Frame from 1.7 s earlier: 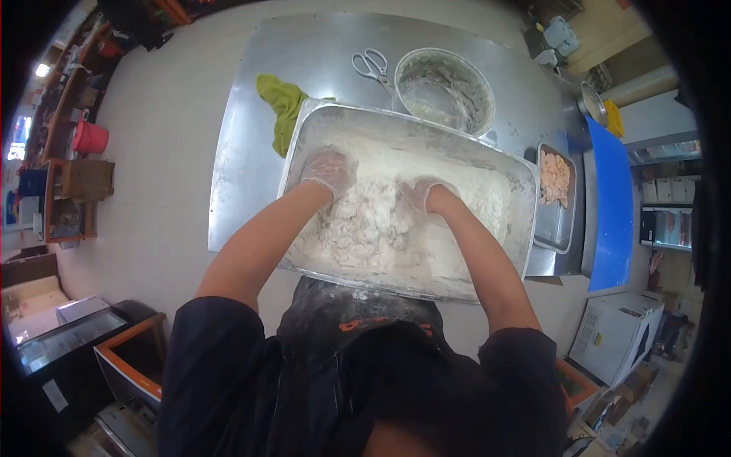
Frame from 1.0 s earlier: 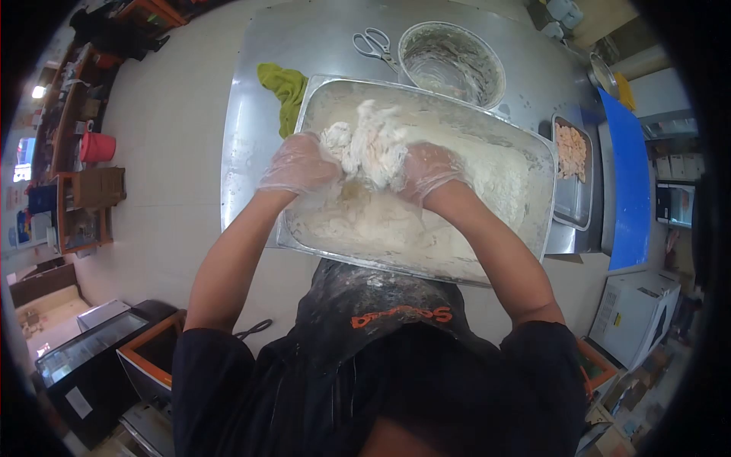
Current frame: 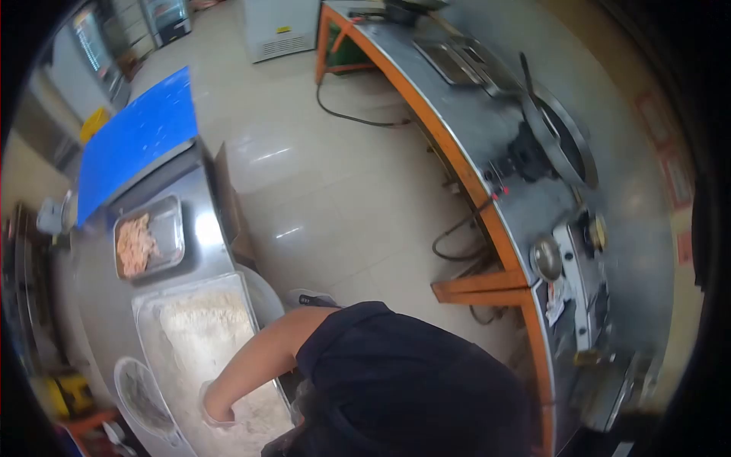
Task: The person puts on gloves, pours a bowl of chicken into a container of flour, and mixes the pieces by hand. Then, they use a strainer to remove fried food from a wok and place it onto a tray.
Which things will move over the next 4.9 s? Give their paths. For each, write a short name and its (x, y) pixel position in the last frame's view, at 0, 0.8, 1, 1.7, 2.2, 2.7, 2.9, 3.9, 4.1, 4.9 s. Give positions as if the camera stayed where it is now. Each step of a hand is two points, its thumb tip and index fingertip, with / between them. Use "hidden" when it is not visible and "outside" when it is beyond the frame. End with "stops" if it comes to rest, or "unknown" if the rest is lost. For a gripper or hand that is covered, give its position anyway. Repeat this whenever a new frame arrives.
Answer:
flour-coated chicken pieces: (249, 427) (262, 415) (245, 436) (238, 448) (254, 418) (251, 417) (258, 402) (213, 450) (213, 453) (217, 438)
left hand: outside/(223, 454) (250, 429)/(252, 420) (256, 445)/(255, 444) outside outside/(259, 444) outside (262, 426)/(261, 420) outside outside (232, 450)/outside
right hand: (231, 420)/(225, 415) (257, 426)/(259, 419) (249, 440)/(233, 437) (233, 437)/(219, 449) (226, 421)/(217, 418) (225, 423)/(220, 405) (237, 406)/(237, 392) (210, 438)/(195, 431) outside/(199, 448) (215, 423)/(202, 417)

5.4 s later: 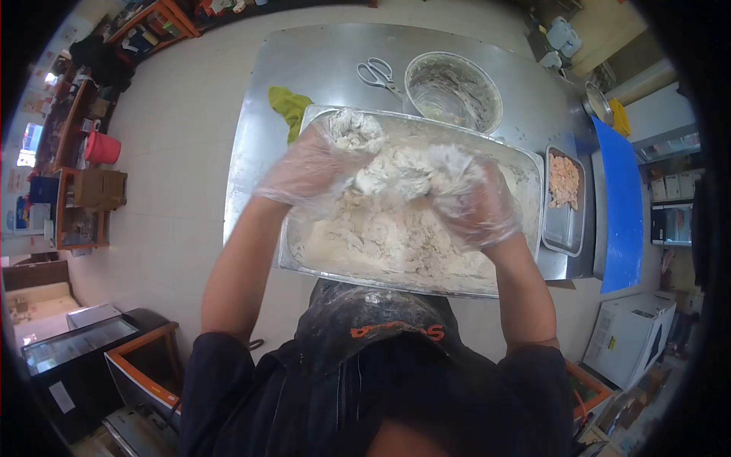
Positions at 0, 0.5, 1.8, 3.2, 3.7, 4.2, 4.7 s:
flour-coated chicken pieces: (394, 171) (383, 213) (402, 180) (396, 209) (394, 214) (393, 238) (392, 163)
left hand: (379, 153)/(370, 136) (380, 166)/(365, 167) (390, 183)/(377, 160) (361, 154)/(355, 147) (377, 154)/(363, 157) (391, 213)/(396, 217) (365, 176)/(351, 156)
right hand: (418, 202)/(423, 159) (390, 179)/(401, 174) (426, 208)/(414, 175) (451, 173)/(442, 148) (419, 165)/(419, 175) (408, 214)/(397, 206) (399, 201)/(420, 178)

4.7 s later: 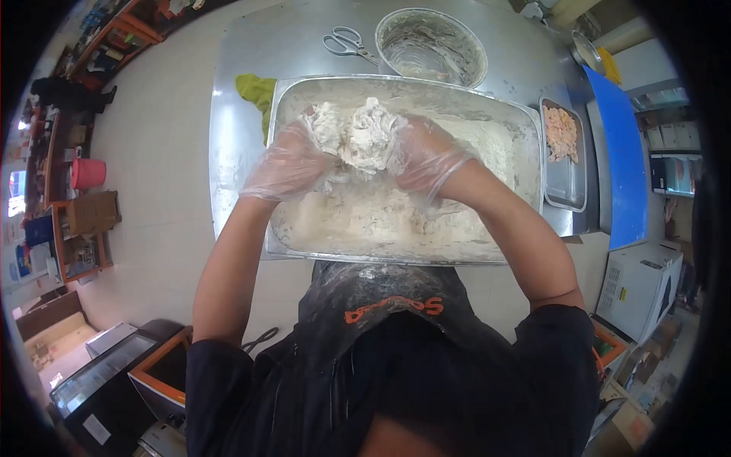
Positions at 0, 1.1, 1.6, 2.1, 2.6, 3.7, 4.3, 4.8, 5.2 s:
flour-coated chicken pieces: (361, 137) (351, 145) (353, 128) (369, 162) (381, 167) (343, 154) (363, 153) (370, 141) (354, 151)
left hand: (332, 157)/(316, 137) (320, 164)/(316, 138) (338, 132)/(320, 118) (319, 138)/(322, 95) (310, 176)/(312, 159) (311, 168)/(297, 159) (336, 175)/(313, 157) (340, 167)/(313, 149) (327, 161)/(307, 135)
right hand: (375, 178)/(396, 147) (380, 169)/(407, 149) (366, 141)/(357, 123) (379, 161)/(359, 114) (490, 227)/(496, 206) (355, 172)/(351, 144) (392, 163)/(394, 138) (397, 160)/(400, 124) (382, 155)/(377, 124)

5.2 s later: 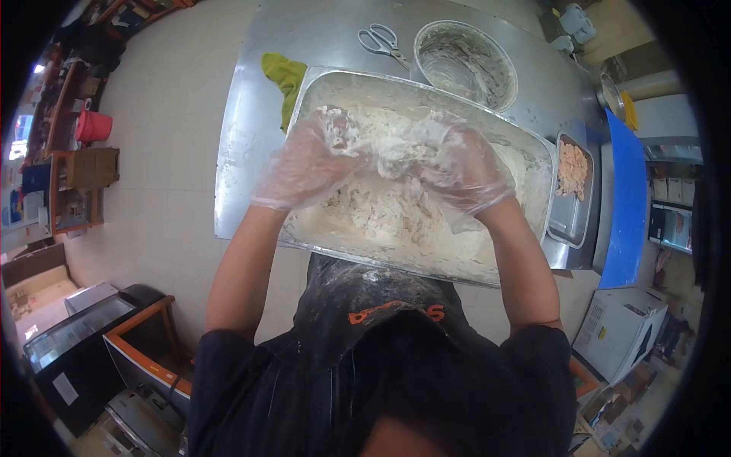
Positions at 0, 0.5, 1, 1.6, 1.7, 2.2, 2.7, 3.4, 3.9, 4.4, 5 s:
flour-coated chicken pieces: (386, 154) (380, 178) (385, 188) (384, 155) (390, 148) (399, 140) (398, 127) (403, 135) (385, 133) (388, 160) (386, 168)
left hand: (357, 159)/(339, 127) (354, 116)/(330, 114) (357, 153)/(343, 148) (371, 151)/(337, 147) (374, 142)/(335, 134) (374, 145)/(344, 137) (373, 165)/(350, 127) (383, 161)/(365, 124) (385, 156)/(368, 122) (357, 154)/(330, 144) (362, 155)/(336, 141)
right hand: (413, 164)/(414, 133) (426, 141)/(433, 129) (414, 176)/(424, 176) (397, 178)/(417, 150) (404, 169)/(422, 147) (406, 153)/(418, 127) (404, 149)/(419, 124) (404, 159)/(403, 131) (397, 145)/(393, 118) (445, 129)/(440, 121) (417, 177)/(421, 161)

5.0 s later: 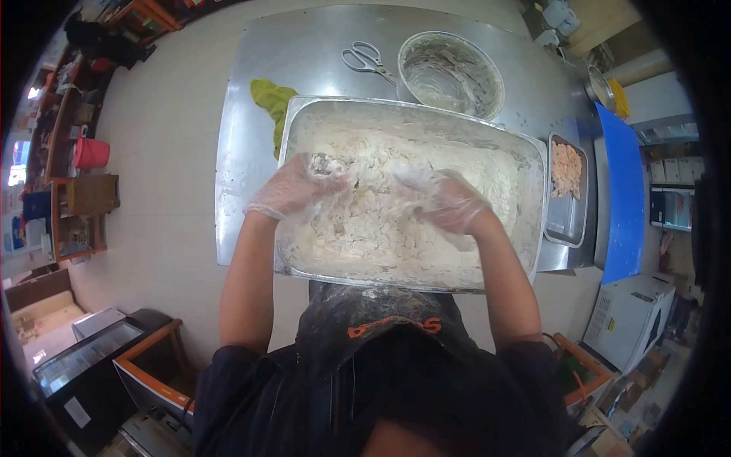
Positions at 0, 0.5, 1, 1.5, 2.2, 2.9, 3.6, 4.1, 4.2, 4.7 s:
flour-coated chicken pieces: (371, 192) (372, 197) (378, 198) (373, 222) (367, 167) (387, 157) (385, 167) (365, 189) (369, 188) (375, 189)
left hand: (346, 182)/(322, 169) (327, 192)/(332, 169) (358, 139)/(346, 144) (343, 199)/(339, 198) (346, 192)/(325, 181) (363, 184)/(335, 164) (355, 179)/(338, 166) (364, 188)/(362, 152) (370, 178)/(368, 140) (369, 179)/(369, 138)
right hand: (402, 198)/(407, 181) (412, 202)/(420, 191) (411, 157)/(415, 150) (412, 209)/(409, 191) (393, 192)/(402, 159) (408, 185)/(394, 160) (408, 207)/(396, 155) (396, 189)/(397, 166) (401, 187)/(402, 164) (406, 206)/(408, 194)

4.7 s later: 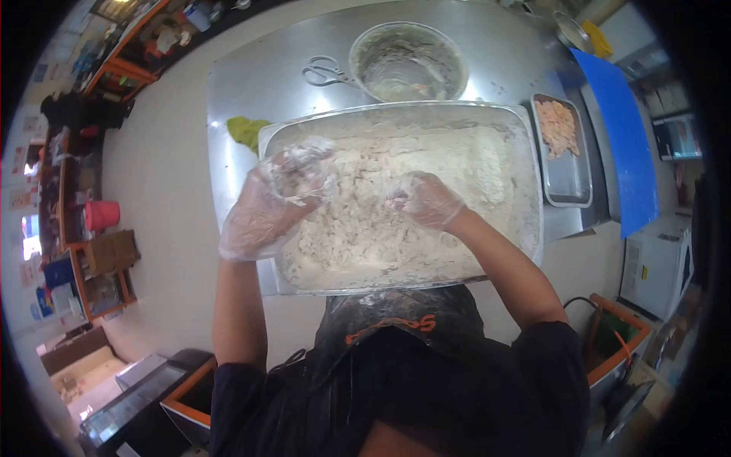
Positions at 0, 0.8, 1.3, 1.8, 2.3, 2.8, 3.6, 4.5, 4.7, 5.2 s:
flour-coated chicken pieces: (348, 200) (343, 197) (353, 208) (361, 196) (371, 239) (339, 202) (342, 176) (344, 196) (368, 198) (366, 196)
left hand: (327, 196)/(322, 156) (324, 207)/(328, 179) (311, 211)/(306, 201) (341, 161)/(345, 155) (335, 225)/(339, 217) (328, 212)/(324, 187) (320, 186)/(289, 175) (301, 190)/(289, 175) (329, 186)/(310, 184) (333, 164)/(323, 151)
right hand: (389, 207)/(390, 194) (367, 215)/(360, 191) (416, 215)/(403, 193) (368, 151)/(373, 157) (394, 222)/(393, 210) (341, 206)/(336, 172) (364, 197)/(360, 163) (378, 184)/(366, 163) (396, 159)/(410, 147) (388, 136)/(385, 140)

